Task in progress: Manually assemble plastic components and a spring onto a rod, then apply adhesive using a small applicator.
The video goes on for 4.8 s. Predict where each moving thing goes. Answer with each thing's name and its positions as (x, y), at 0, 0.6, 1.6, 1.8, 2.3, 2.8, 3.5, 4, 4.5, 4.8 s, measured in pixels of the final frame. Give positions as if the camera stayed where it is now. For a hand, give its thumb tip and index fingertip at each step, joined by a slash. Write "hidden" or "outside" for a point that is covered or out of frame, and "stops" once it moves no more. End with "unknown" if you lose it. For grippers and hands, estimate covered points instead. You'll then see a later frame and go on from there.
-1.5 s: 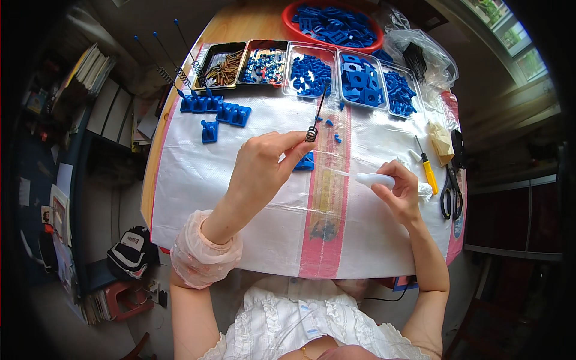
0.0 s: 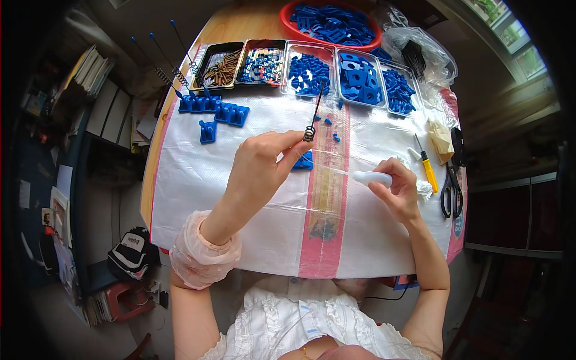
small white glue bottle with thin nozzle: (372, 178) (385, 171) (381, 131) (370, 131) (363, 134) (365, 134) (366, 134) stops
right hand: (370, 186)/(373, 178) (383, 173)/(383, 167) (385, 123)/(375, 122) (374, 121)/(365, 123) (365, 125)/(357, 127) (367, 125)/(359, 127) (367, 125)/(359, 127) (369, 123)/(361, 125) stops

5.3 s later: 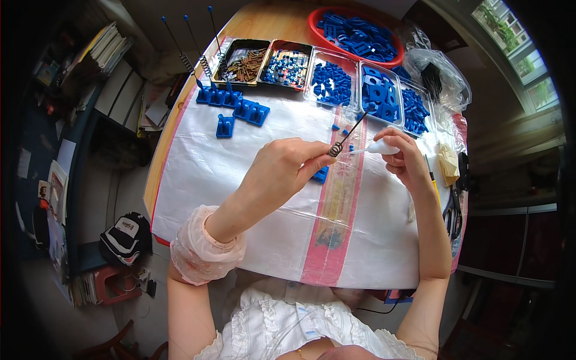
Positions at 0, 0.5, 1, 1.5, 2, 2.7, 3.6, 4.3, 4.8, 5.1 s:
small white glue bottle with thin nozzle: (383, 148) (383, 147) (384, 150) (384, 149) (402, 148) (385, 197) stops
right hand: (387, 138)/(379, 140) (386, 137)/(378, 139) (387, 140)/(380, 142) (388, 140)/(379, 141) (406, 139)/(396, 140) (388, 199)/(387, 187) stops

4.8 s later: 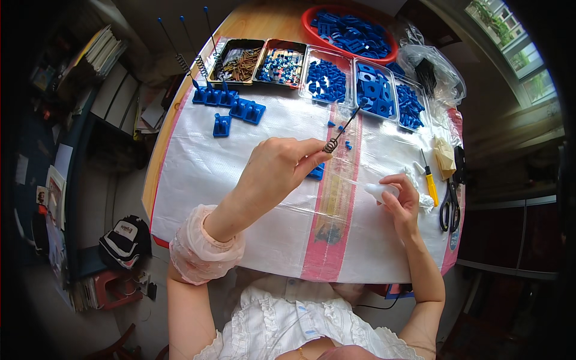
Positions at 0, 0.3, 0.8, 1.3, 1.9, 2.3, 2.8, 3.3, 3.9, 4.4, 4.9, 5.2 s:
small white glue bottle with thin nozzle: (381, 191) (382, 191) (434, 168) (405, 169) (391, 179) (385, 176) (384, 173) stops
right hand: (383, 194)/(381, 183) (385, 193)/(383, 183) (439, 173)/(435, 159) (406, 173)/(400, 158) (390, 176)/(382, 172) (382, 174)/(375, 170) (383, 170)/(375, 167) stops

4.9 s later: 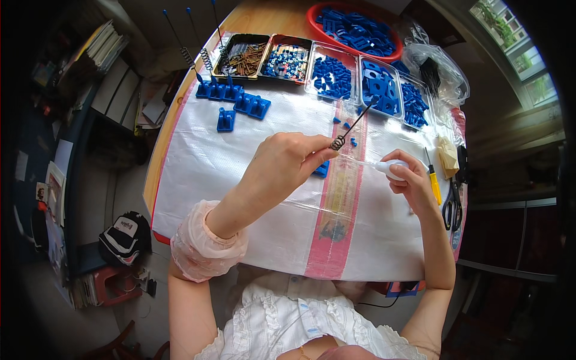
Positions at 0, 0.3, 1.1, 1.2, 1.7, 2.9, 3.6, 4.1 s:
black spring rod with blue tip: (343, 136) (342, 137) (321, 133) (321, 134) (320, 134) (324, 135) (327, 135) (332, 133)
small white glue bottle with thin nozzle: (392, 168) (392, 168) (388, 169) (386, 169) (387, 168) (387, 169) (387, 172) (434, 153)
right hand: (391, 165)/(383, 164) (391, 166)/(382, 164) (387, 166)/(376, 167) (386, 167)/(375, 166) (385, 167)/(375, 166) (387, 167)/(376, 168) (386, 170)/(377, 170) (432, 152)/(427, 141)

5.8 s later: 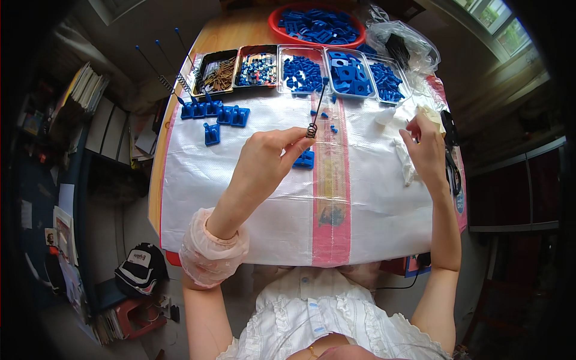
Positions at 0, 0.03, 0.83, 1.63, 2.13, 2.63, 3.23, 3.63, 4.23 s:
black spring rod with blue tip: (314, 122) (316, 123) (329, 124) (332, 123) (343, 125) (360, 129) (366, 128) stops
left hand: (311, 142)/(310, 136) (311, 142)/(309, 136) (316, 143)/(315, 134) (320, 144)/(315, 129) (305, 164)/(302, 139) (312, 171)/(309, 154) stops
right hand: (400, 130)/(406, 125) (397, 135)/(403, 130) (319, 147)/(319, 138) (318, 146)/(319, 146) (325, 151)/(324, 147) (334, 153)/(332, 147) (335, 155)/(333, 147) (335, 157)/(332, 149) (333, 158)/(329, 150)

